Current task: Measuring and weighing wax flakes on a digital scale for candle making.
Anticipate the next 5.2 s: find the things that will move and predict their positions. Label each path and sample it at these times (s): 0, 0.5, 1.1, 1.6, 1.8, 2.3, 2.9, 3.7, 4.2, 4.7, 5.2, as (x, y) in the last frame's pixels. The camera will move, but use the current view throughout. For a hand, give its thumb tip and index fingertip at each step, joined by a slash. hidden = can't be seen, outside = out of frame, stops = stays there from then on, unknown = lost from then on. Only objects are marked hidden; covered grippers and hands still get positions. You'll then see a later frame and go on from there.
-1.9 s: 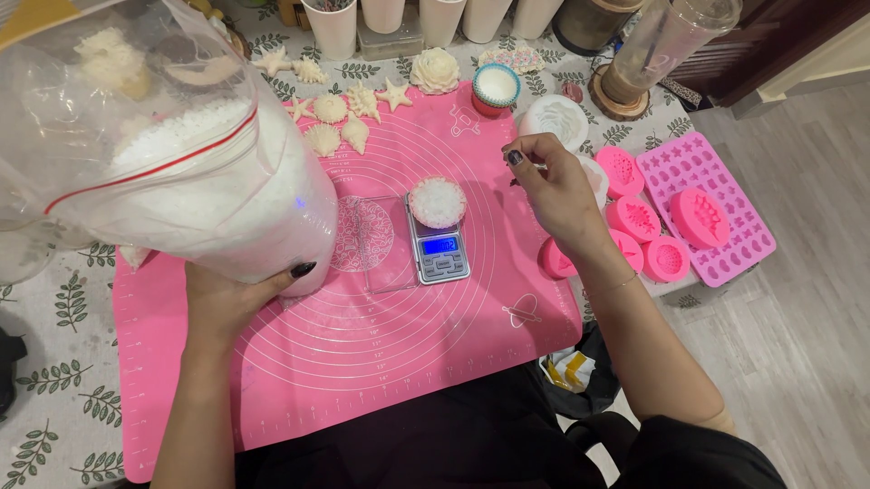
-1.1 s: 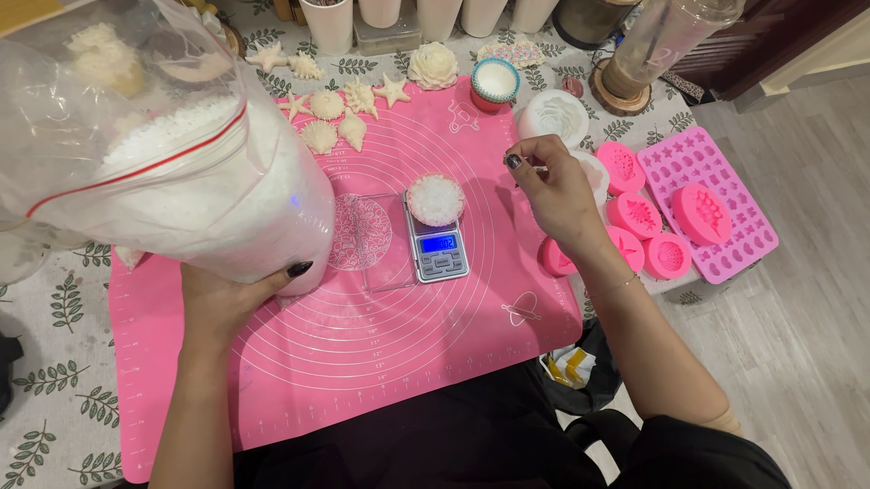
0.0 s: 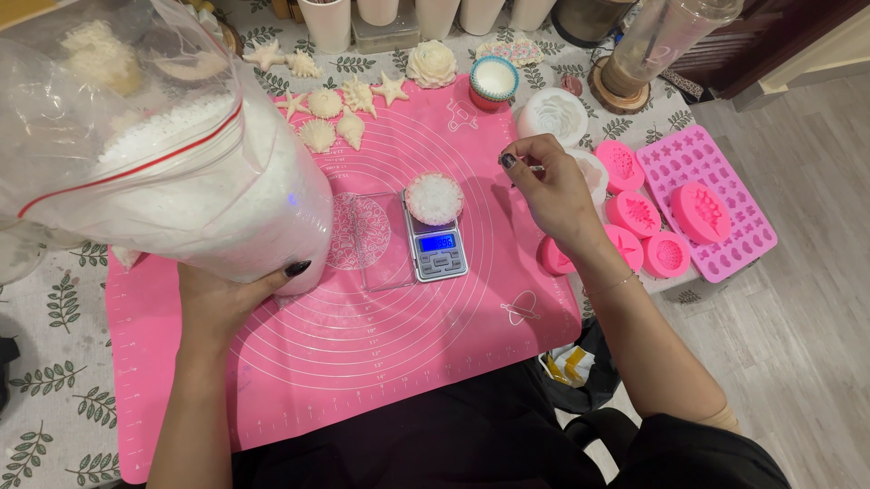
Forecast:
clear zip bag of white wax flakes: (177, 156) (177, 154) (179, 156) (181, 156) (181, 157) (177, 153) (175, 153) (174, 154) (175, 173) (207, 218) (194, 203)
right hand: (508, 163)/(505, 164) (497, 166)/(496, 162) (447, 200)/(446, 189) (441, 199)/(440, 189) (449, 191)/(447, 181) (500, 165)/(494, 160) (514, 170)/(510, 168) (502, 169)/(499, 171) (164, 74)/(137, 61) (141, 194)/(151, 171) (185, 164)/(179, 155)

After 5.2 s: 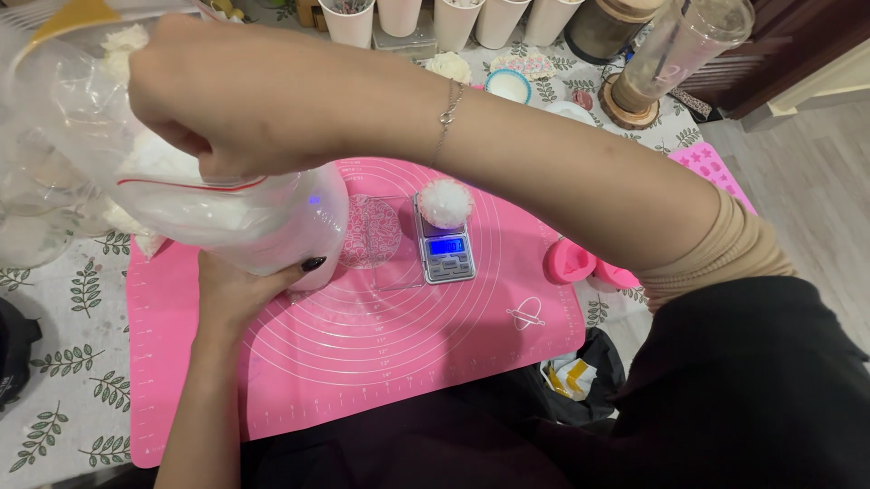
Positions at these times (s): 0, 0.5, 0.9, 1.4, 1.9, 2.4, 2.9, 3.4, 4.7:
clear zip bag of white wax flakes: (224, 197) (218, 155) (210, 149) (208, 149) (206, 151) (207, 151) (209, 151) (208, 146) (223, 153)
left hand: (307, 262)/(284, 220) (306, 264)/(283, 215) (308, 261)/(286, 219) (308, 260)/(281, 213) (309, 260)/(280, 210) (310, 261)/(283, 213) (309, 261)/(284, 212) (319, 272)/(271, 197) (411, 188)/(396, 161)
right hand: (230, 156)/(225, 147) (461, 163)/(462, 159) (461, 183)/(457, 180) (510, 149)/(507, 145) (504, 161)/(502, 160) (472, 196)/(469, 184) (473, 203)/(459, 189) (463, 244)/(468, 154) (465, 234)/(475, 163)

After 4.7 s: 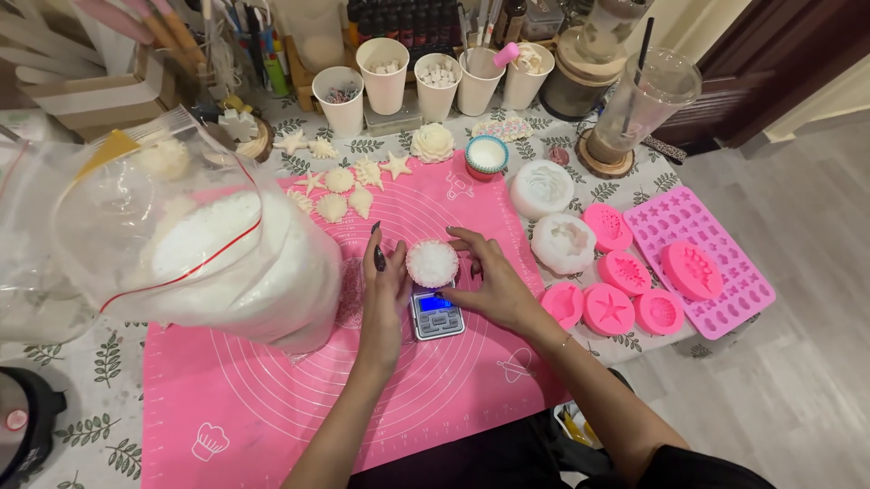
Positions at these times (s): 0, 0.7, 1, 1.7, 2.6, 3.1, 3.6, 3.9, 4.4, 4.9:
pink silicone cupcake cup: (432, 264) (432, 262) (431, 263) (427, 268) (339, 321) outside outside outside outside outside
left hand: (384, 260)/(376, 231) (385, 265)/(391, 236) (416, 310)/(391, 251) (420, 304)/(412, 255) (322, 374)/(308, 332) outside outside outside outside outside
right hand: (444, 296)/(450, 228) (441, 287)/(440, 232) (447, 292)/(444, 241) (443, 291)/(426, 249) (353, 360)/(324, 313) outside outside outside outside outside

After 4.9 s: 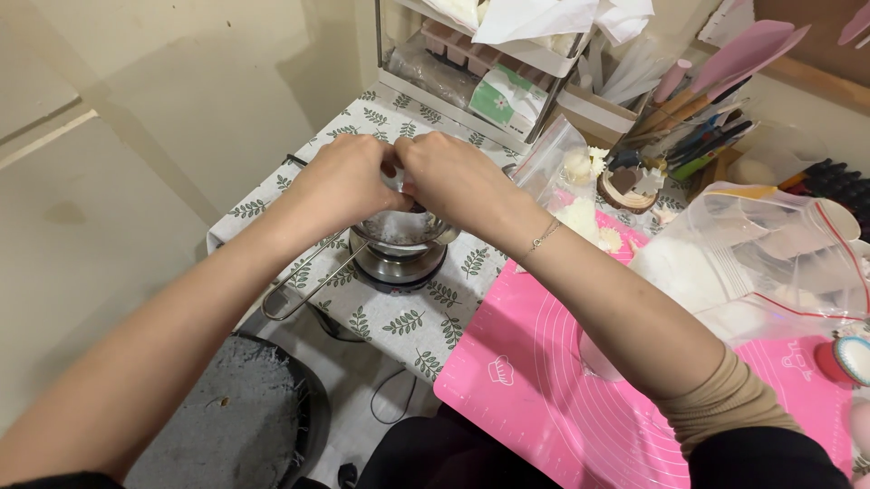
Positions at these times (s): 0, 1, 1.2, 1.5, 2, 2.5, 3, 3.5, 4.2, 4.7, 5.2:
clear zip bag of white wax flakes: (727, 272) (727, 272) (727, 272) (727, 272) (727, 272) (727, 272) (727, 272) (727, 272) (658, 296) (644, 291) (636, 297)
pink silicone cupcake cup: (401, 179) (402, 169) (399, 169) (393, 159) (394, 153) (435, 166) (678, 396) (714, 343) (791, 420) stops
left hand: (405, 205)/(391, 174) (383, 150)/(390, 171) (389, 153)/(392, 171) (387, 148)/(389, 135) (373, 141)/(375, 131) (340, 129)/(335, 110) (387, 253)/(400, 242) (577, 262)/(565, 212) (650, 382)/(605, 281) (649, 376)/(616, 296) (643, 375)/(625, 310)
right hand: (411, 186)/(407, 168) (420, 188)/(412, 170) (420, 187)/(411, 169) (424, 193)/(396, 169) (417, 165)/(414, 127) (468, 156)/(475, 186) (701, 398)/(696, 422) (751, 346)/(740, 357) (680, 284)/(692, 252) (715, 279)/(706, 264) (669, 299)/(655, 270)

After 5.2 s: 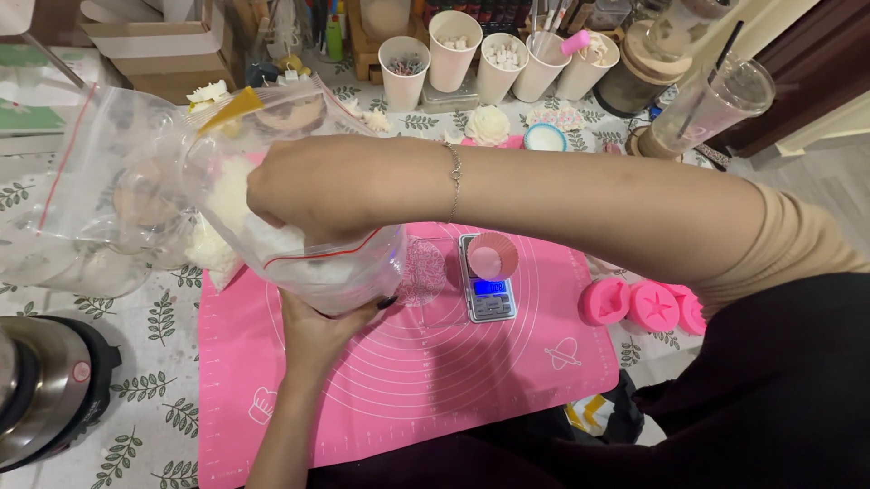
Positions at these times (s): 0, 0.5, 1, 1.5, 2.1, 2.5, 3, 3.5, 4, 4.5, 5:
clear zip bag of white wax flakes: (310, 244) (309, 235) (307, 214) (299, 207) (297, 210) (300, 207) (300, 206) (300, 207) (297, 206) (305, 238) (320, 230)
left hand: (378, 303)/(328, 253) (379, 301)/(319, 249) (377, 302)/(323, 256) (378, 298)/(342, 261) (374, 302)/(343, 267) (374, 302)/(350, 271) (374, 301)/(350, 270) (376, 300)/(349, 268) (375, 301)/(347, 266) (369, 301)/(339, 259) (375, 297)/(326, 250)
right hand: (310, 241)/(282, 217) (301, 196)/(311, 189) (417, 120)/(417, 119) (499, 236)/(500, 229) (571, 227)/(567, 219) (544, 304)/(540, 297) (542, 304)/(537, 296) (529, 325)/(514, 299) (566, 262)/(561, 246) (284, 211)/(281, 196) (298, 197)/(295, 193)

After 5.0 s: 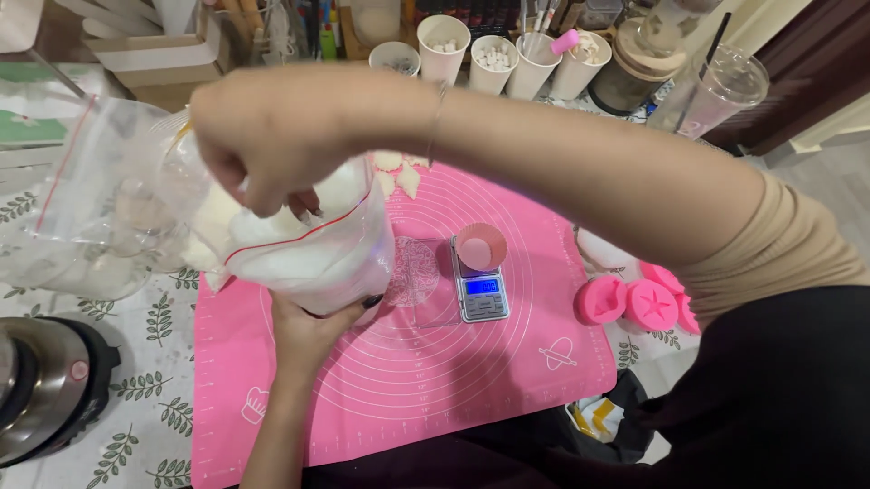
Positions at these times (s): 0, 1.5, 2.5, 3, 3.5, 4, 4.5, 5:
clear zip bag of white wax flakes: (306, 234) (320, 220) (313, 216) (304, 207) (294, 204) (288, 199) (278, 197) (276, 199)
left hand: (366, 300)/(316, 254) (362, 298)/(289, 237) (367, 296)/(298, 239) (371, 299)/(308, 249) (370, 297)/(329, 255) (372, 297)/(329, 256) (371, 297)/(333, 260) (367, 298)/(326, 258)
right hand: (278, 200)/(276, 196) (296, 217)/(284, 207) (274, 180)/(265, 178) (443, 142)/(430, 147) (488, 240)/(484, 240) (488, 238)/(476, 236) (560, 199)/(549, 196) (459, 64)/(470, 92)

